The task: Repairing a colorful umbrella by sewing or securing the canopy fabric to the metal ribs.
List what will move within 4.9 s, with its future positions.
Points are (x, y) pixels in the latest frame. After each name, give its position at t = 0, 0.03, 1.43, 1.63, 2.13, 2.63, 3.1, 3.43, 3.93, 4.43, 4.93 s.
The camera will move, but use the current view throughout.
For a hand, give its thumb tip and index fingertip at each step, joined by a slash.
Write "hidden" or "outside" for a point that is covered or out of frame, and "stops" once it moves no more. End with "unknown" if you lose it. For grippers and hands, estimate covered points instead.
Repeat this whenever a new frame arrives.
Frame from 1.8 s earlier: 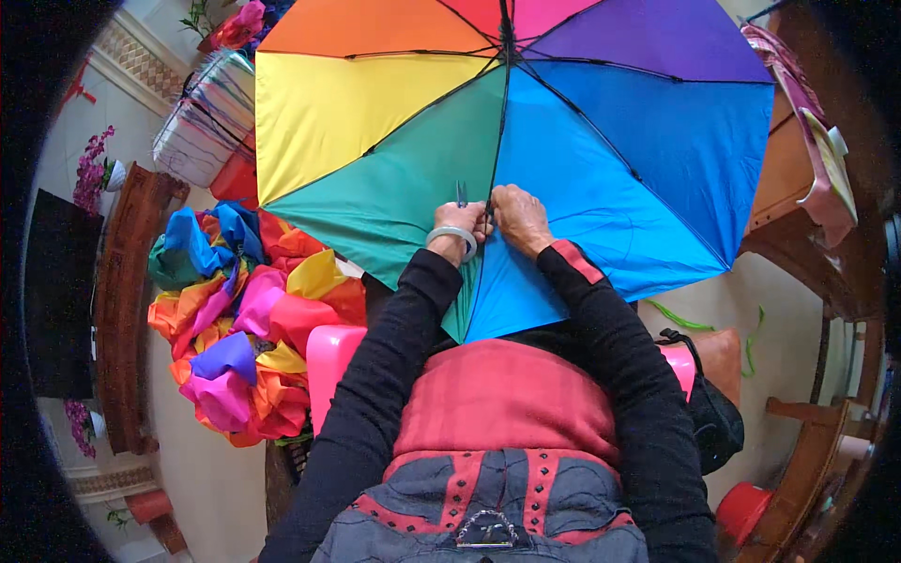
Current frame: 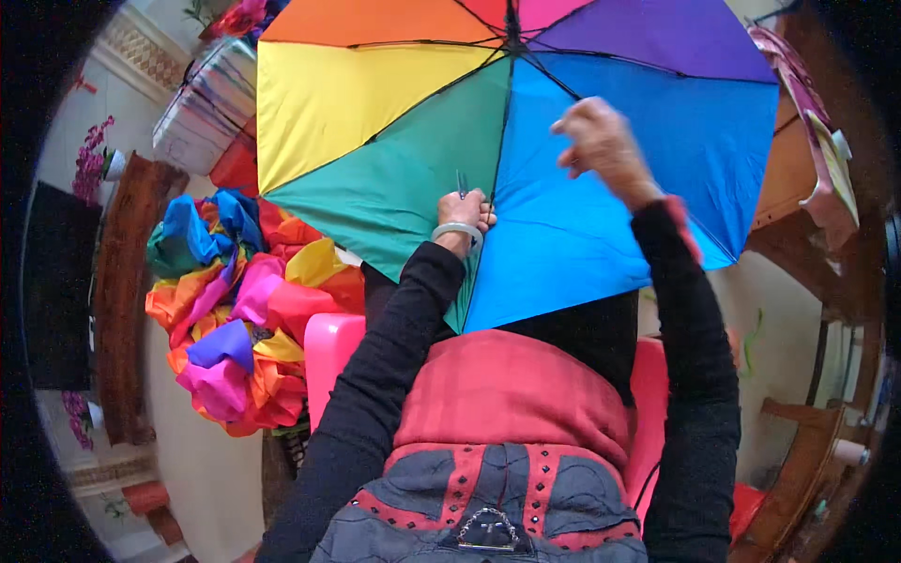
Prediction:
small metal thread snips: (462, 187) (461, 187) (466, 187) (465, 186) (464, 193) (454, 189) (466, 187) (463, 185) (466, 186) (470, 184) (498, 190)
sewing needle with dark thread: (555, 128) (564, 115) (499, 192) (498, 188) (501, 207) (502, 212) (502, 189) (502, 200) (553, 147) hidden hidden
left hand: (483, 191)/(485, 204) (483, 190)/(485, 203) (488, 196)/(487, 201) (491, 194)/(488, 201) (477, 192)/(483, 201) (473, 194)/(479, 199) (486, 193)/(486, 200) (488, 193)/(488, 201) (484, 194)/(488, 199) (497, 202)/(486, 202) (491, 199)/(491, 191)
right hand: (556, 131)/(558, 131) (584, 121)/(581, 122) (511, 196)/(513, 196) (506, 192)/(509, 189) (513, 203)/(521, 191) (512, 212)/(523, 194) (508, 194)/(516, 187) (511, 200)/(512, 203) (578, 136)/(577, 144) (801, 172)/(788, 166) (756, 75)/(738, 66)

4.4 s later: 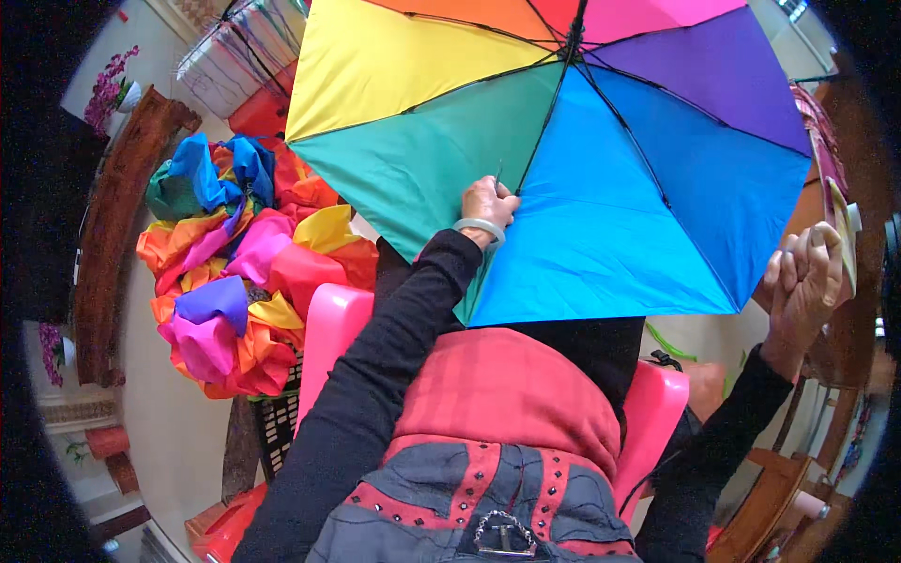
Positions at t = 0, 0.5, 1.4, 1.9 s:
small metal thread snips: (497, 177) (523, 189) (502, 174) (504, 176)
sewing needle with dark thread: hidden hidden (657, 152) (522, 192)
left hand: (521, 200)/(508, 198) (515, 196)/(516, 189) (509, 181)/(508, 188) (511, 184)/(508, 191)
right hand: (820, 237)/(809, 228) (800, 143)/(785, 130) (667, 142)/(664, 139) (530, 191)/(535, 186)

